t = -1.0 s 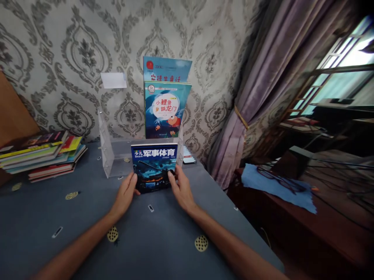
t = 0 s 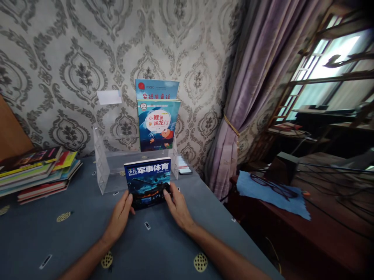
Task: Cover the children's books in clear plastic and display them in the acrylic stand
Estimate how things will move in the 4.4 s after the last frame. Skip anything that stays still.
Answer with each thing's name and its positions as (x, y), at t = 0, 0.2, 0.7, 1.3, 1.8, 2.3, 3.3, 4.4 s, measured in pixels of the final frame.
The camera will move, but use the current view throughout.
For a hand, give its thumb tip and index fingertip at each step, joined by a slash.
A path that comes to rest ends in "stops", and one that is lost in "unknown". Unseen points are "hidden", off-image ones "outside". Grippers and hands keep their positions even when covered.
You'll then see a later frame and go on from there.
dark blue book with white title: (148, 184) (149, 184) (148, 184) (149, 183) (150, 174) (156, 143) (160, 136) (158, 144)
left hand: (134, 193)/(136, 192) (133, 193)/(136, 193) (134, 193)/(137, 194) (136, 193)/(135, 198) (137, 182)/(138, 189) (141, 151)/(142, 157) (143, 144)/(144, 150) (145, 149)/(145, 146)
right hand: (165, 190)/(162, 187) (165, 190)/(162, 187) (166, 190)/(162, 187) (166, 190)/(163, 188) (165, 181)/(163, 179) (171, 152)/(169, 151) (172, 143)/(171, 143) (173, 146)/(171, 142)

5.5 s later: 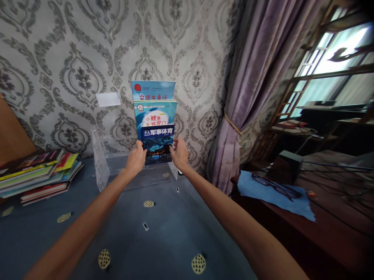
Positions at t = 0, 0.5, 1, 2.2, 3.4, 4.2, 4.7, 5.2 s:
black book with pink stripes: (32, 160) (32, 160) (32, 160) (32, 160) (27, 163) (25, 169) (27, 179) (59, 252)
left hand: (145, 150)/(143, 146) (145, 150)/(143, 145) (144, 150)/(141, 145) (134, 170)/(136, 163) (54, 166)/(51, 160) (16, 179)/(18, 179) (29, 195)/(24, 192) (26, 236)/(28, 223)
right hand: (172, 147)/(173, 142) (177, 152)/(175, 146) (174, 156)/(171, 150) (165, 180)/(161, 175) (159, 192)/(156, 194) stops

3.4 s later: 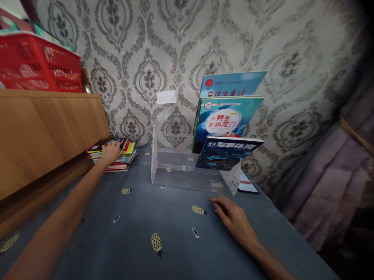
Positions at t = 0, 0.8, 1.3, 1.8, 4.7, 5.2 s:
black book with pink stripes: (109, 145) (108, 148) (109, 156) (121, 217) (235, 260) (224, 256)
left hand: (122, 150)/(120, 145) (103, 154)/(104, 154) (109, 168)/(107, 165) (107, 197)/(107, 187) (218, 249)/(218, 219) (216, 245)/(209, 221)

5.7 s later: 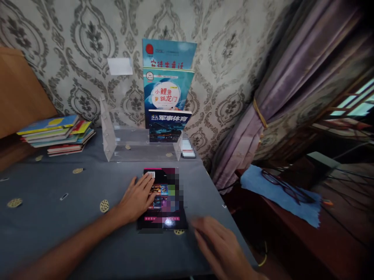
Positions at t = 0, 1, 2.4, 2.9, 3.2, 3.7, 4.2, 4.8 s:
left hand: (155, 192)/(155, 179) (150, 184)/(151, 173) (149, 184)/(148, 173) (147, 181)/(148, 174) (152, 175)/(150, 173) (151, 173)/(154, 170) (153, 172)/(153, 171) (169, 176)/(172, 168)
right hand: (199, 241)/(185, 231) (174, 169)/(175, 164) (161, 173)/(158, 167) (173, 169)/(167, 164) (175, 167)/(169, 162) (176, 169)/(171, 162) (176, 169)/(173, 159) (177, 170)/(175, 159)

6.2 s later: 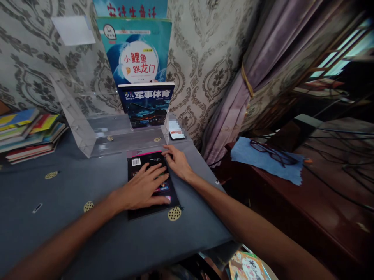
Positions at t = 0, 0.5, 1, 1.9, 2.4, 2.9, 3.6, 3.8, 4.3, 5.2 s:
black book with pink stripes: (151, 183) (150, 174) (149, 171) stops
left hand: (169, 203)/(170, 177) (169, 203)/(170, 175) (167, 194)/(167, 168) (162, 185)/(169, 179) (163, 197)/(174, 193) (124, 156)/(132, 151) (119, 174)/(131, 170) (118, 184)/(132, 180) (114, 209)/(131, 202) (159, 201)/(173, 197)
right hand: (167, 156)/(160, 147) (167, 155)/(162, 144) (167, 156)/(161, 146) (167, 156)/(161, 146) (166, 157)/(160, 147) (160, 161)/(155, 154) (159, 163)/(154, 157) (158, 163)/(153, 157) (158, 163)/(154, 157) (160, 159)/(154, 154)

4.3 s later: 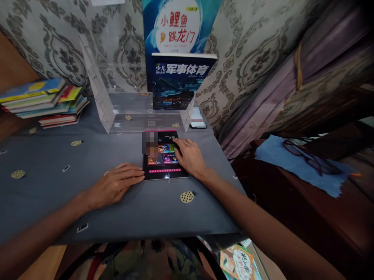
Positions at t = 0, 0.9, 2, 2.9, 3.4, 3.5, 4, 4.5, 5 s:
left hand: (132, 182)/(149, 179) (174, 183)/(187, 182) (150, 145)/(151, 136) (151, 144)/(153, 137) (152, 144)/(154, 136) (153, 144)/(154, 137) (153, 144)/(153, 137) (151, 143)/(152, 137) (154, 141)/(155, 136)
right hand: (175, 148)/(171, 142) (178, 144)/(172, 139) (162, 143)/(153, 135) (170, 140)/(166, 132) (176, 138)/(171, 132) (177, 138)/(172, 132) (179, 141)/(171, 136) (180, 148)/(173, 143) (179, 148)/(172, 144)

